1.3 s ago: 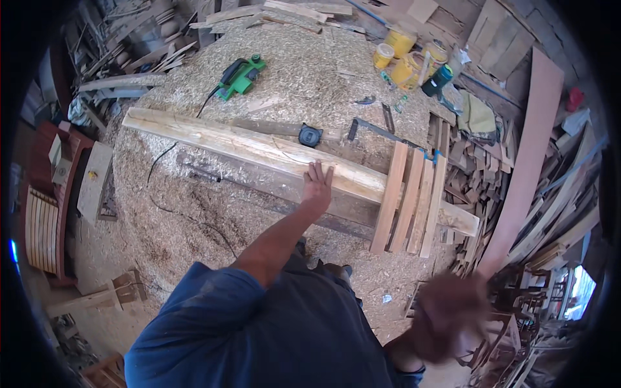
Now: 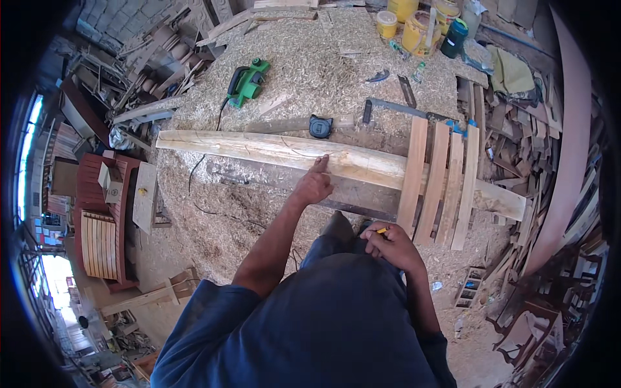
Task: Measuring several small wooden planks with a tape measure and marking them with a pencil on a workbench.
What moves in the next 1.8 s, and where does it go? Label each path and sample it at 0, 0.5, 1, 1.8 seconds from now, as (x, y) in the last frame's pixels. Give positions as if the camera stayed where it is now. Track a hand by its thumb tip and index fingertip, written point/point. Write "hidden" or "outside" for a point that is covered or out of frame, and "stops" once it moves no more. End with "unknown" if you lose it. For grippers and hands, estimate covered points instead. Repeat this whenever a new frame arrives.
right hand: (370, 233)/(366, 238) (370, 227)/(366, 229) (372, 221)/(373, 227) (422, 217)/(424, 214)

